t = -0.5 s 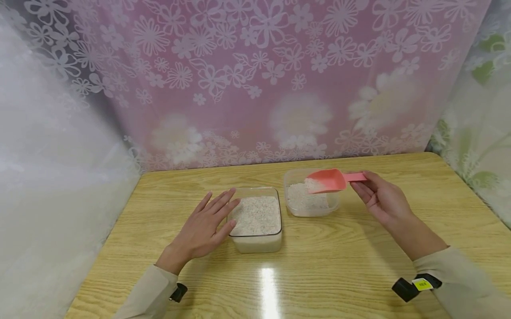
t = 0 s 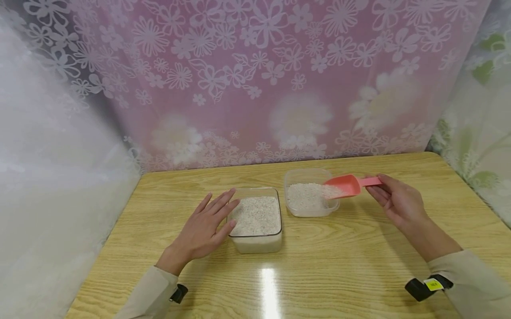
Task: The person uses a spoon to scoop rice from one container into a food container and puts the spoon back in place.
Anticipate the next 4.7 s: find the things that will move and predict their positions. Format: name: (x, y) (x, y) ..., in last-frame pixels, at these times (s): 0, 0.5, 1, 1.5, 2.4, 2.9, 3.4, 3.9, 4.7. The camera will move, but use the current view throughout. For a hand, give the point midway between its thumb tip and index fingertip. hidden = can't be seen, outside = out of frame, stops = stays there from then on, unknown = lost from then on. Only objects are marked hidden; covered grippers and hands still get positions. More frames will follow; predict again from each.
pink plastic scoop: (349, 186) (352, 187) (350, 187) (344, 187) (330, 189) (341, 187) (347, 184) (347, 182) (322, 167)
right hand: (380, 175) (384, 174) (383, 175) (375, 174) (360, 171) (371, 170) (378, 167) (378, 164) (359, 152)

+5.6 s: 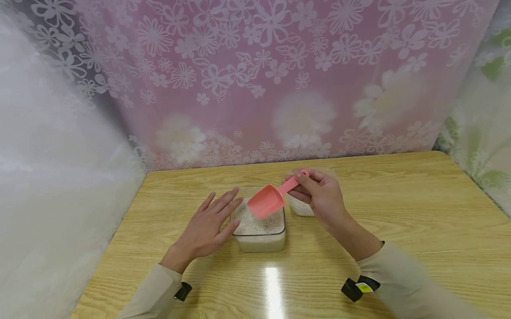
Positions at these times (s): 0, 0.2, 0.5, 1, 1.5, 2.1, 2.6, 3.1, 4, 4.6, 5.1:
pink plastic scoop: (272, 198) (267, 204) (262, 209) (259, 213) (261, 213) (265, 210) (276, 197) (315, 179) (360, 175) stops
right hand: (299, 174) (289, 181) (281, 186) (278, 192) (283, 191) (292, 188) (306, 180) (347, 166) (394, 163) stops

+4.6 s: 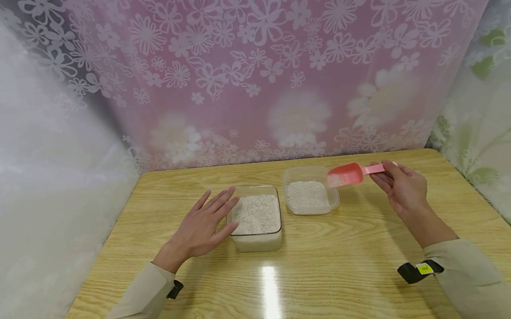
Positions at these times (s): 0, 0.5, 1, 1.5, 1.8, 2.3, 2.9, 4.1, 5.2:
pink plastic scoop: (353, 174) (353, 174) (355, 179) (351, 184) (349, 182) (318, 180) (271, 198) (263, 210) (285, 185)
right hand: (386, 162) (386, 162) (388, 165) (381, 167) (377, 167) (355, 163) (297, 177) (288, 188) (315, 170)

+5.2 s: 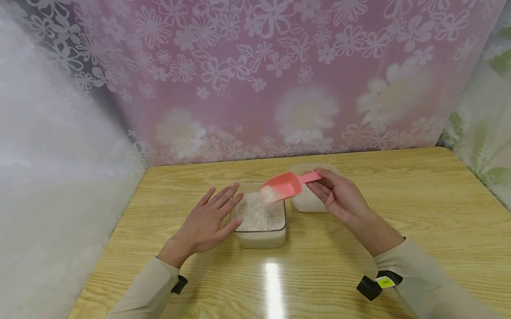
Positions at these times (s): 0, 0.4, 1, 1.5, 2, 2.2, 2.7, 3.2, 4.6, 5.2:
pink plastic scoop: (290, 184) (313, 174) (350, 167) (352, 163) (355, 164) (357, 165) (351, 168) (348, 167) (274, 199) (264, 209)
right hand: (321, 170) (345, 162) (385, 158) (389, 157) (392, 155) (393, 156) (389, 159) (380, 154) (294, 177) (281, 191)

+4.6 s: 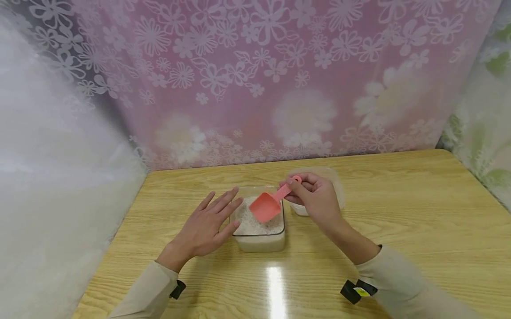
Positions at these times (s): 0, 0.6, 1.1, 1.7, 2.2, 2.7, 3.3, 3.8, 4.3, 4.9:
pink plastic scoop: (271, 202) (262, 213) (263, 213) (269, 205) (285, 192) (306, 179) (321, 176) (318, 178) (317, 178) (319, 174)
right hand: (292, 181) (279, 194) (285, 194) (299, 185) (315, 175) (338, 166) (352, 164) stops

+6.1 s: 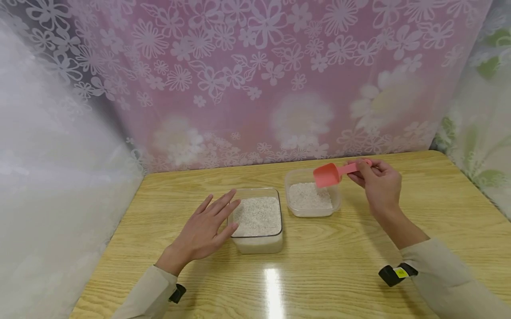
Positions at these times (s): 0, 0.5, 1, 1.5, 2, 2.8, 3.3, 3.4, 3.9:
pink plastic scoop: (334, 174) (337, 178) (321, 173) (279, 201) (269, 214) (269, 219) (270, 207) (271, 204) (277, 195)
right hand: (362, 161) (360, 166) (360, 161) (303, 183) (276, 202) (290, 200) (301, 189) (301, 186) (309, 181)

